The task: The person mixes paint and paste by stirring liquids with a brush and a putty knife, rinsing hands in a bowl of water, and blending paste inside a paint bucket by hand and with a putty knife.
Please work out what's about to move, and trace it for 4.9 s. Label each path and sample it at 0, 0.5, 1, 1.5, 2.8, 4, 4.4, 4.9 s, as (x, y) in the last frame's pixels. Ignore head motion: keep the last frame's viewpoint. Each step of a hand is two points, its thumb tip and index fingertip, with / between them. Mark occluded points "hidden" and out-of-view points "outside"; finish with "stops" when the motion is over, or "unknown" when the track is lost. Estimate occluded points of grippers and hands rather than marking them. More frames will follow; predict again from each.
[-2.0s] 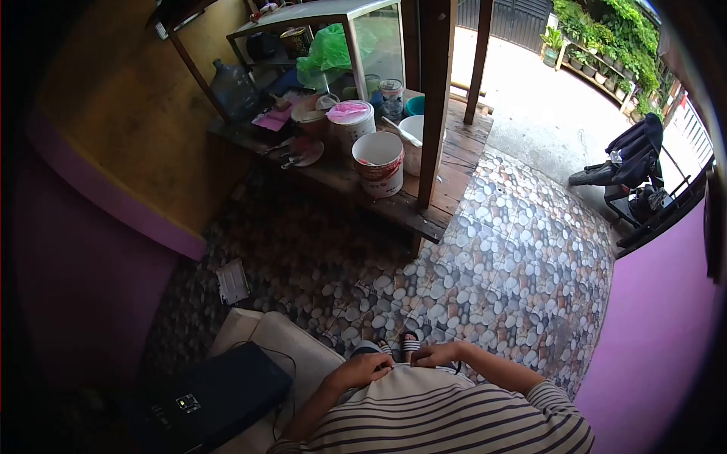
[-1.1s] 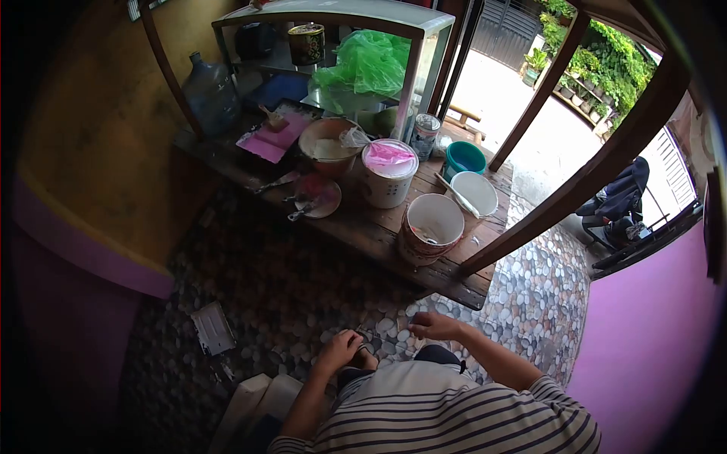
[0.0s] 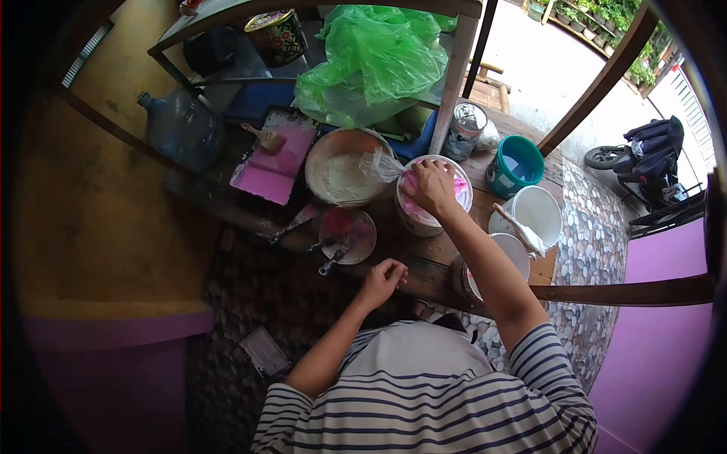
pink-stained clear plastic bag: (409, 179) (457, 184) (409, 202) (355, 251) (367, 240) stops
left hand: (402, 266)/(404, 270) (392, 214)/(396, 217) (390, 254)/(391, 258) (324, 274)/(327, 278) (336, 230)/(328, 228) (345, 240)/(340, 235) (352, 257)/(350, 246) (342, 269)/(342, 262)
right hand: (406, 184)/(415, 168) (460, 170)/(468, 168) (414, 193)/(424, 189) (355, 245)/(358, 237) (361, 260)/(361, 248) (365, 263)/(369, 255) (363, 258)/(367, 252) (366, 256)/(371, 251)

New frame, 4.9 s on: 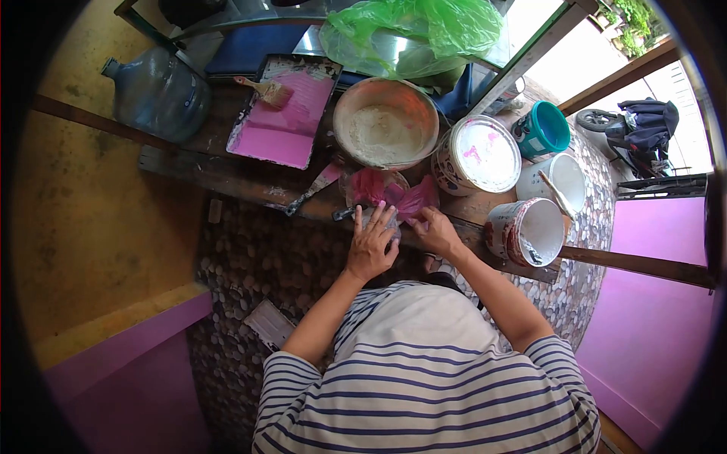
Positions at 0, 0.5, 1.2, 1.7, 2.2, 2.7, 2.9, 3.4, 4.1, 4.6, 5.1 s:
pink-stained clear plastic bag: (409, 202) (414, 207) (417, 206) (417, 207) (416, 207) (413, 207) (414, 206) (420, 212) (437, 227) stops
white paint bucket lid: (486, 152) (486, 152) (518, 150) (528, 231) (472, 232) (460, 233) (455, 233) (443, 230) (440, 222) stops
left hand: (396, 242)/(394, 233) (407, 230)/(406, 223) (399, 226)/(398, 220) (396, 219)/(395, 214) (396, 219)/(396, 212) (400, 226)/(396, 214) (409, 222)/(404, 201) (412, 216)/(411, 210) (435, 239)/(437, 232) (440, 240)/(441, 230) (421, 242)/(418, 239)
right hand: (414, 223)/(417, 217) (508, 184)/(515, 192) (544, 183)/(542, 187) (557, 241)/(562, 240) (494, 248)/(501, 245) (482, 253)/(488, 251) (476, 253)/(482, 252) (464, 249)/(469, 247) (469, 242)/(472, 239) (497, 181)/(503, 171) (478, 191)/(482, 186)

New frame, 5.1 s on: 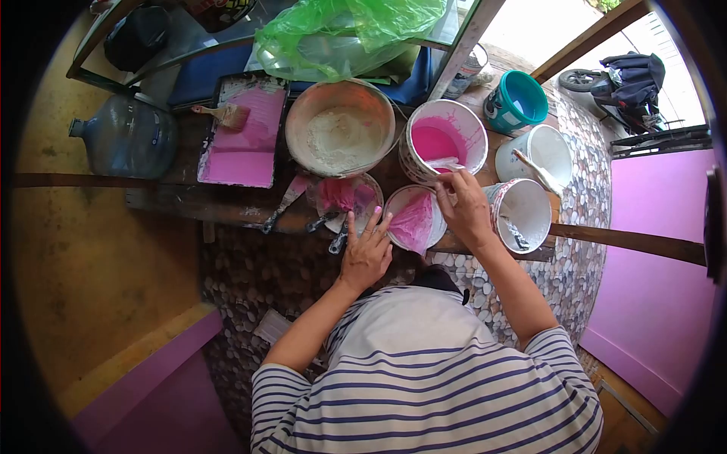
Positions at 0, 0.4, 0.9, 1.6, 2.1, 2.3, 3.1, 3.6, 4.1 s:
wide white brush with pink-stained bristles: (445, 163) (445, 163) (443, 162) (453, 135) (429, 143) (442, 147) (445, 143) (461, 144) (477, 139)
left hand: (390, 247)/(387, 243) (346, 252)/(343, 247) (379, 240)/(376, 235) unknown
right hand: (439, 188)/(444, 181) (372, 230)/(374, 224) (452, 168)/(455, 161) (454, 132)/(459, 133) (431, 142)/(439, 143) (438, 149)/(446, 149) (450, 146)/(455, 145) (472, 141)/(477, 142) (502, 141)/(502, 139)

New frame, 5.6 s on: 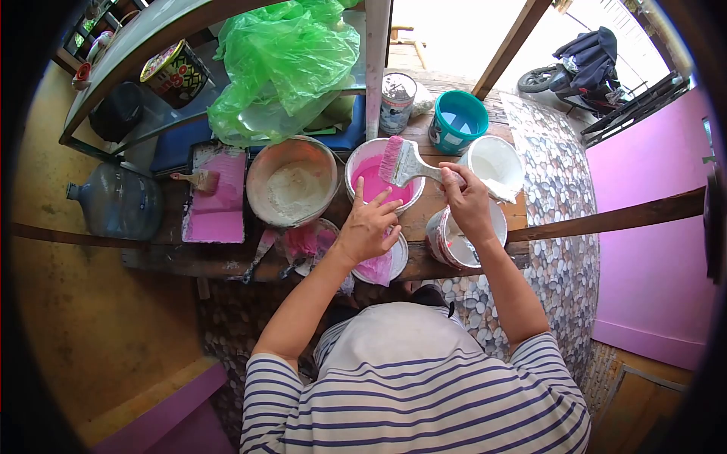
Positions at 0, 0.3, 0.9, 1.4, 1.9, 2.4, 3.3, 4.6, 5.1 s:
wide white brush with pink-stained bristles: (410, 165) (408, 165) (406, 168) (405, 170) (395, 173) (392, 173) (392, 174) hidden hidden
left hand: (398, 230)/(393, 226) (398, 229)/(394, 225) (396, 227)/(392, 223) (393, 225)/(389, 222) (389, 227)/(384, 223) (384, 230)/(380, 224) (381, 234)/(379, 228) (456, 121)/(458, 118) (455, 123)/(456, 124)
right hand: (444, 171)/(441, 168) (442, 171)/(439, 169) (441, 174)/(437, 172) (433, 182)/(435, 174) (429, 189)/(428, 179) (426, 188)/(426, 177) (422, 185)/(422, 176) (446, 225)/(449, 215) (472, 240)/(473, 230)

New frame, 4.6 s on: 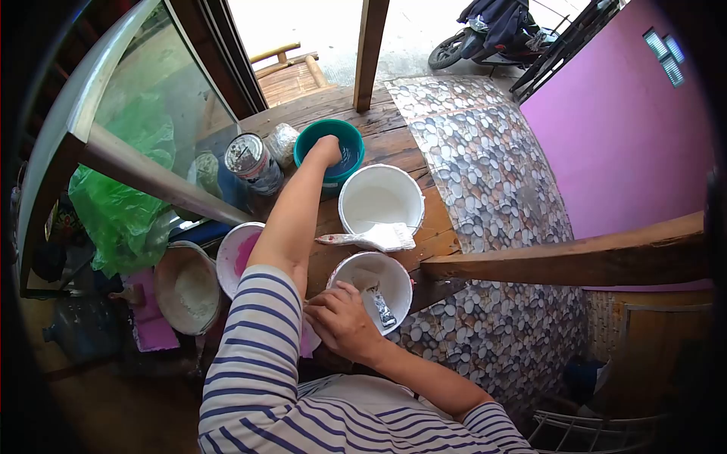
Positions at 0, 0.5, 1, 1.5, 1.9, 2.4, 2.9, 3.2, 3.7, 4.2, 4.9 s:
left hand: (332, 154)/(336, 148) (333, 155)/(337, 154) (333, 157)/(339, 153) (332, 162)/(336, 160) (334, 154)/(334, 153) (334, 155)/(335, 152) (335, 150)/(330, 150) (337, 151)/(335, 143) (329, 152)/(335, 147) (334, 141)/(334, 144) (339, 182)/(338, 153)
right hand: (313, 322)/(310, 312) (346, 332)/(342, 323) (389, 333)/(387, 324) (410, 272)/(420, 249) (339, 252)/(338, 224) (338, 251)/(340, 230) (376, 268)/(378, 250) (395, 280)/(397, 264) (401, 288)/(401, 275) (400, 295)/(399, 282) (348, 324)/(344, 313)

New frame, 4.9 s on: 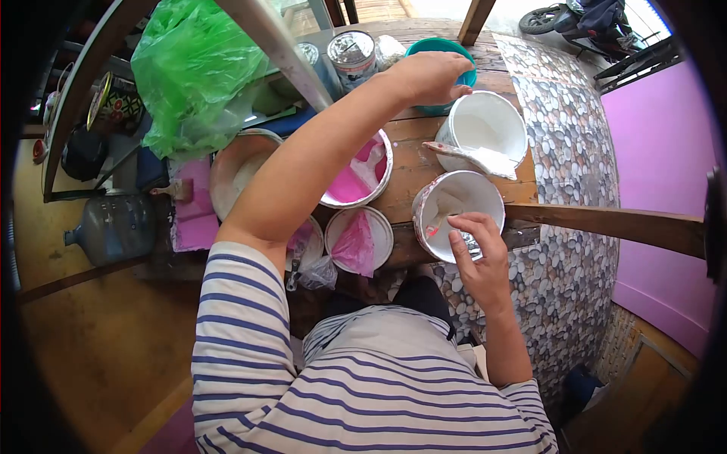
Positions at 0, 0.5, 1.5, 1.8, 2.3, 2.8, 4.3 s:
wide white brush with pink-stained bristles: (367, 166) (367, 166) (352, 176) (347, 181) (353, 179) (345, 150) (334, 150)
left hand: (467, 91)/(468, 65) (319, 217)/(322, 184) (257, 270)/(254, 267) (265, 254)/(260, 249) (268, 255)/(266, 253) (262, 261)/(262, 258) (270, 249)/(268, 243)
right hand: (456, 234)/(455, 222) (392, 248)/(394, 233) (363, 155)/(369, 151) (355, 156)/(361, 154) (357, 153)/(366, 153) (354, 140)/(357, 139) (346, 135)/(340, 120)

